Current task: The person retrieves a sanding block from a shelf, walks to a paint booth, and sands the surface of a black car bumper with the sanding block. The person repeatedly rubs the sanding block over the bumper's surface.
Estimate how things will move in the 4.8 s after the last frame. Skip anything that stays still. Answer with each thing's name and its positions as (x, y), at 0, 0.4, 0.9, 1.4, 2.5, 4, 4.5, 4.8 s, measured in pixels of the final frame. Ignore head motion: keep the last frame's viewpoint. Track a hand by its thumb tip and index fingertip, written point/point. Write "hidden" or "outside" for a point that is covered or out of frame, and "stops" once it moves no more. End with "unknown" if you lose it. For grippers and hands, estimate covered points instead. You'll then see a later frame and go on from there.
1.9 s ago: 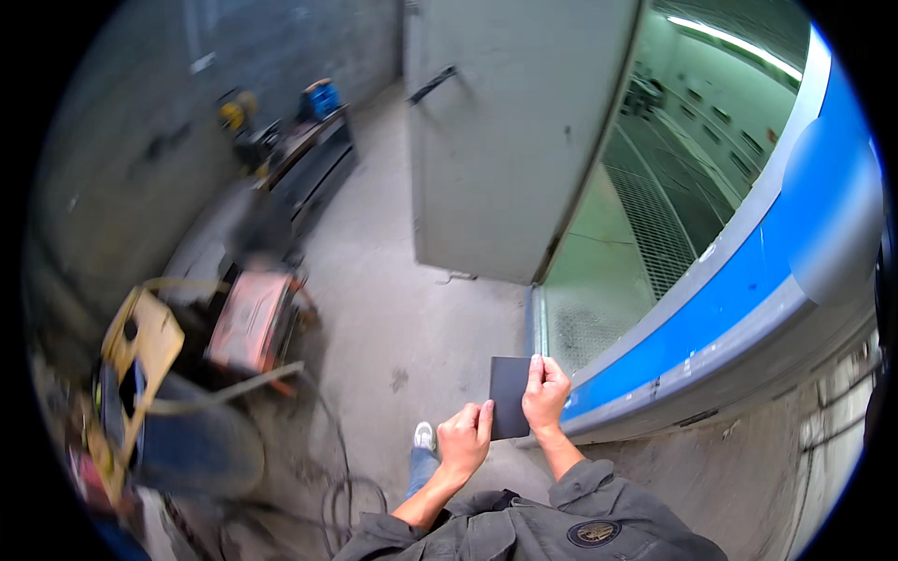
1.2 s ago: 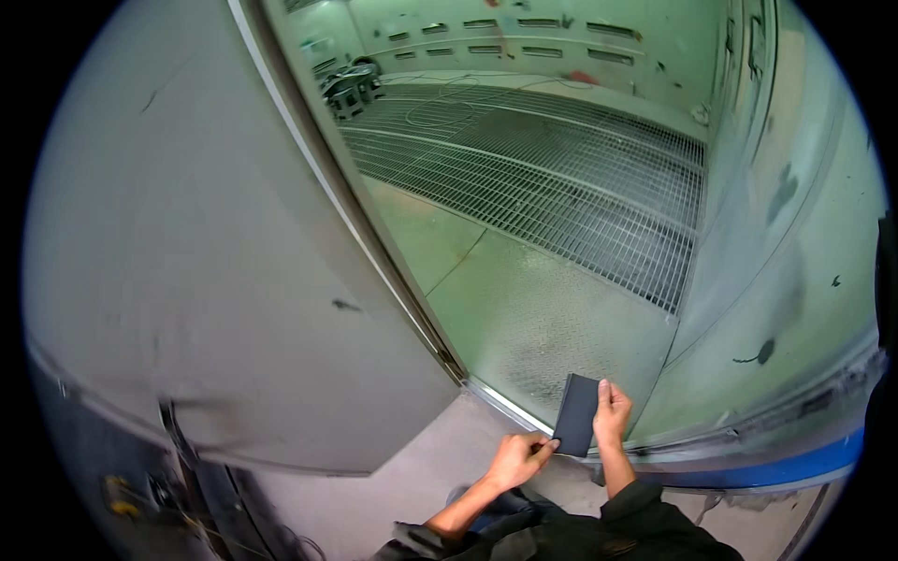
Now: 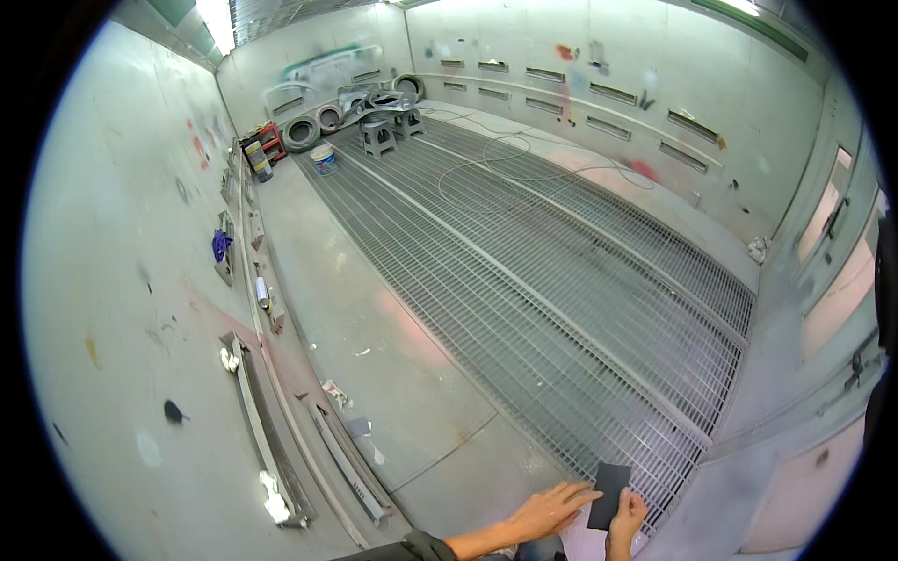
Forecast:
dark gray folded sandpaper: (609, 496) (509, 332) (375, 218) (344, 174) (305, 132) (304, 111) (307, 149) (320, 167)
left hand: (580, 510)/(592, 498) (489, 338)/(489, 332) (359, 211)/(364, 222) (339, 168)/(339, 174) (300, 133)/(300, 136) (302, 109)/(303, 108) (320, 110)/(320, 110) (338, 114)/(340, 114)
right hand: (625, 489)/(619, 507) (532, 323)/(523, 340) (373, 210)/(374, 218) (347, 165)/(349, 171) (309, 128)/(308, 132) (303, 111)/(303, 115) (308, 147)/(309, 150) (321, 165)/(320, 169)

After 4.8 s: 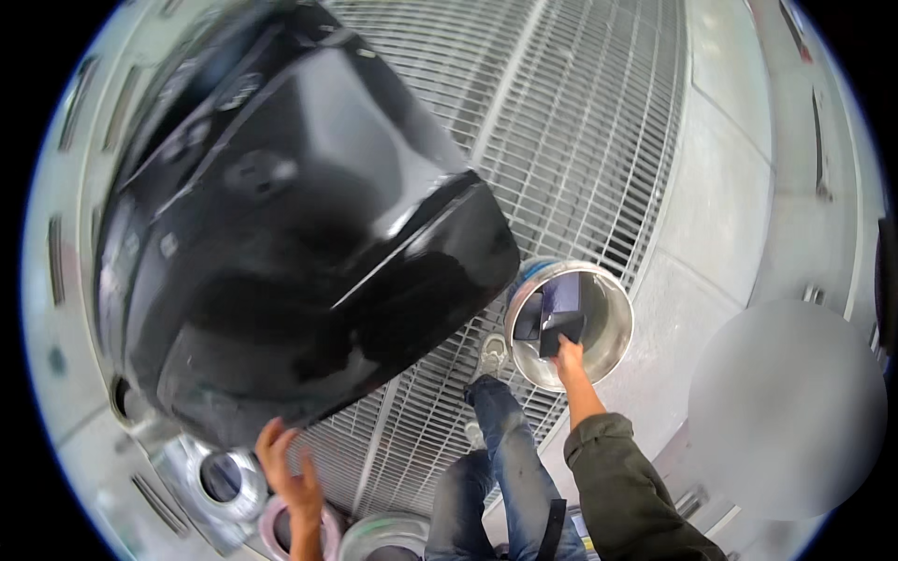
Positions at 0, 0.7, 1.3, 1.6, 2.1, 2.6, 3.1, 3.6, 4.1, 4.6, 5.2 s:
dark gray folded sandpaper: (560, 334) (614, 347) (126, 258) (115, 336) (121, 326) (125, 350) (119, 334) (117, 310) (95, 270) (123, 226) (110, 312)
left hand: (301, 450)/(293, 432) (256, 422)/(244, 408) (120, 317)/(107, 290) (125, 325)/(105, 294) (126, 330)/(105, 295) (127, 339)/(109, 310) (122, 340)/(107, 310) (126, 340)/(107, 310) (127, 343)/(107, 312) (130, 348)/(109, 318) (128, 351)/(100, 314)
right hand: (559, 333)/(563, 331) (616, 341)/(616, 341) (135, 265)/(113, 227) (117, 329)/(106, 311) (125, 329)/(114, 305) (129, 342)/(113, 318) (122, 337)/(111, 313) (119, 307)/(107, 287) (99, 259)/(82, 245) (134, 238)/(113, 216) (115, 318)/(105, 287)

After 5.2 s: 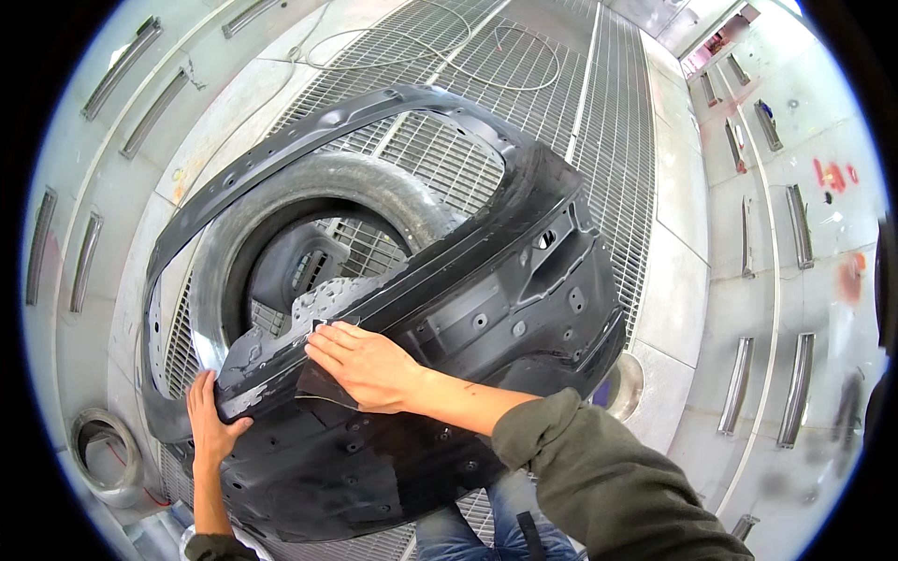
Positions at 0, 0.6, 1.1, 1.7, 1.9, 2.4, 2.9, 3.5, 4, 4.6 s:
dark gray folded sandpaper: (326, 374) (539, 183) (534, 170) (526, 176) (528, 159) (538, 161) (554, 176) (526, 265) (416, 359) (265, 427)
left hand: (255, 424)/(205, 369) (319, 398)/(255, 341) (315, 401)/(252, 346) (312, 400)/(249, 346) (311, 398)/(248, 342) (310, 394)/(250, 339) (308, 394)/(249, 339) (324, 387)/(267, 328) (280, 408)/(235, 358) (250, 417)/(206, 380)
right hand: (340, 382)/(314, 342) (541, 194)/(528, 179) (531, 172)/(531, 156) (518, 197)/(521, 166) (512, 160)/(536, 147) (522, 164)/(546, 155) (546, 182)/(563, 166) (512, 289)/(497, 233) (417, 359)/(374, 325) (280, 426)/(245, 397)

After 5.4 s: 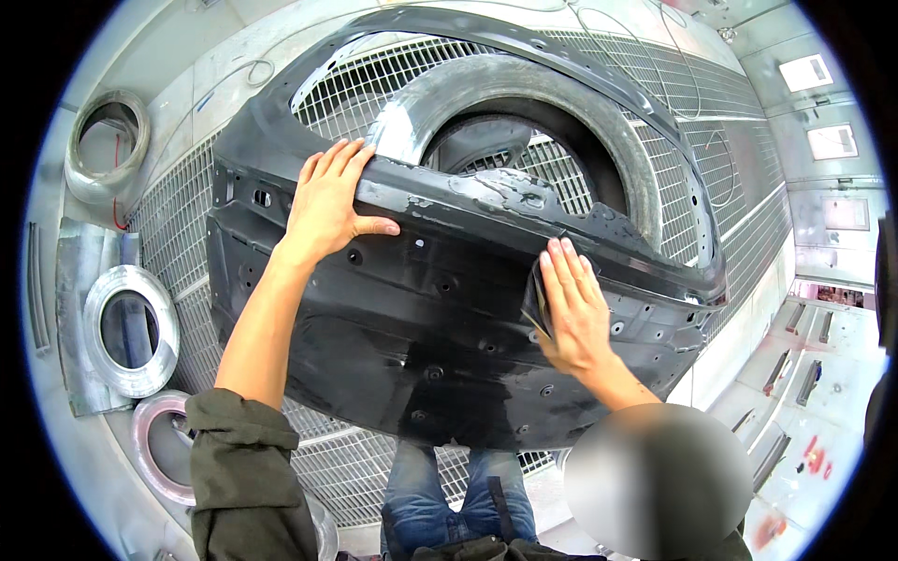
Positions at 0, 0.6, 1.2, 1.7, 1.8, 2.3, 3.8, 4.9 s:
dark gray folded sandpaper: (542, 299) (493, 243) (537, 270) (588, 294) (655, 308) (611, 291) (695, 312) (696, 309)
left hand: (386, 229)/(368, 143) (383, 230)/(366, 144) (371, 236)/(358, 148) (343, 232)/(334, 142) (342, 231)/(329, 141) (549, 267)/(587, 221) (586, 282)/(578, 217) unknown
right hand: (518, 305)/(528, 242) (485, 269)/(476, 210) (534, 301)/(539, 235) (585, 312)/(602, 262) (654, 316)/(670, 280) (611, 305)/(631, 265) (716, 298)/(702, 297) (713, 298)/(706, 300)

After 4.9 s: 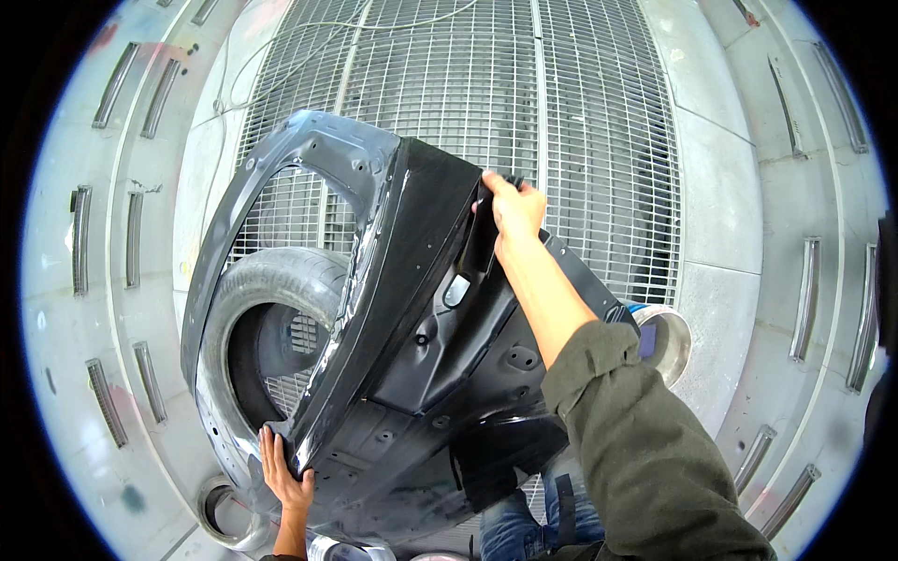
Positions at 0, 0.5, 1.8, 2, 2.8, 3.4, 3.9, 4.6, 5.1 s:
dark gray folded sandpaper: (484, 227) (474, 253) (453, 262) (454, 262) (375, 385) (315, 456) (286, 479) (291, 480) (275, 492)
right hand: (484, 177)/(487, 186) (471, 205)/(470, 216) (438, 268)/(441, 255) (441, 270)/(437, 261) (365, 379)/(354, 385) (312, 448)/(303, 459) (289, 473)/(282, 481) (290, 475)/(283, 481) (276, 489)/(270, 495)

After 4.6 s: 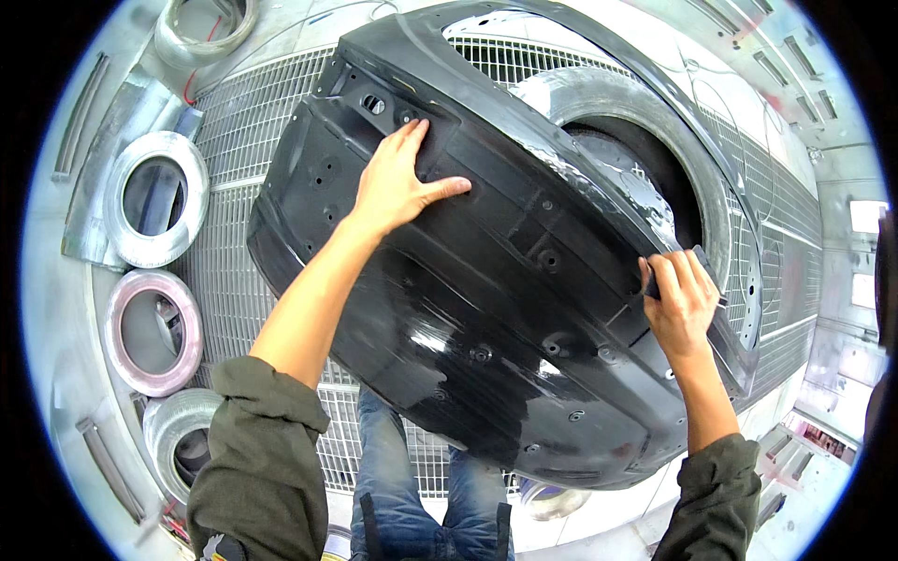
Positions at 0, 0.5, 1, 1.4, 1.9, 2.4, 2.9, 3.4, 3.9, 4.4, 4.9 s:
dark gray folded sandpaper: (654, 280) (556, 187) (578, 205) (429, 92) (368, 50) (368, 48) (368, 45) (377, 50) (357, 53) (508, 168) (477, 148)
left hand: (465, 189)/(420, 122) (412, 187)/(407, 137) (318, 111)/(306, 110) (332, 112)/(330, 132) (336, 109)/(331, 137) (336, 108)/(333, 134) (338, 109)/(337, 135) (337, 107)/(337, 134) (332, 111)/(326, 139) (319, 115)/(312, 142) (319, 117)/(315, 141)
right hand: (648, 273)/(655, 267) (567, 196)/(566, 183) (572, 196)/(577, 188) (431, 94)/(431, 82) (377, 57)/(371, 44) (377, 56)/(371, 42) (374, 53)/(372, 41) (384, 58)/(380, 44) (362, 55)/(363, 47) (516, 179)/(509, 153) (484, 150)/(481, 129)

